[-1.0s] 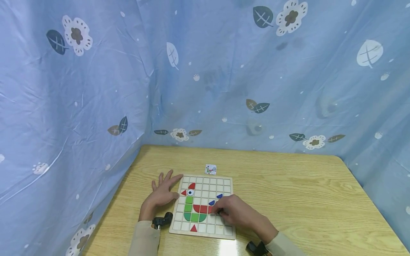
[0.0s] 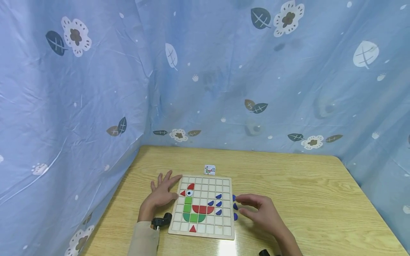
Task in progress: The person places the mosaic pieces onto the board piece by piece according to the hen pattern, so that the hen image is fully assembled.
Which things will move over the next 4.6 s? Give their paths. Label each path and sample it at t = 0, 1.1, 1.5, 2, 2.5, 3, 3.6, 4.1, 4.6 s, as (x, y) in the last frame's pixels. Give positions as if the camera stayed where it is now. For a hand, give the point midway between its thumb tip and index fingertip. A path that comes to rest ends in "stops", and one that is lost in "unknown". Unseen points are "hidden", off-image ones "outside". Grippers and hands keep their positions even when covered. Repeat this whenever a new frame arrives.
blue semicircle mosaic piece: (235, 207) (236, 208) (235, 207) (245, 211) (251, 211) (247, 208) (229, 197) stops
right hand: (238, 207) (237, 212) (239, 212) (245, 214) (251, 211) (246, 208) (229, 197) (223, 196) (230, 196)

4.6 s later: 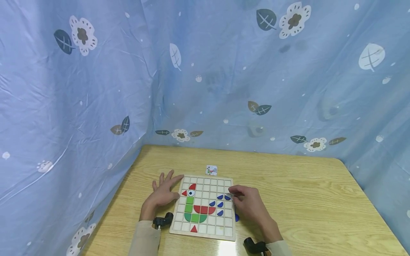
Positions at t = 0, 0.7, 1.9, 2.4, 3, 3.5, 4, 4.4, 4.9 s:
blue semicircle mosaic piece: hidden (246, 207) (252, 214) (250, 213) (235, 207) (228, 204) stops
right hand: (232, 196) (247, 206) (253, 214) (250, 214) (236, 208) (227, 205) (225, 205) (233, 204) (239, 211)

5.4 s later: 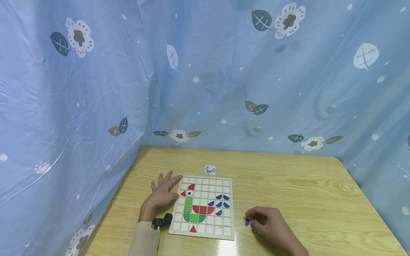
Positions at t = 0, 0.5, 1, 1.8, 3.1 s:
blue semicircle mosaic piece: (247, 222) (246, 223) (251, 227) (249, 226) (225, 212)
right hand: (250, 221) (245, 220) (253, 229) (248, 227) (225, 214)

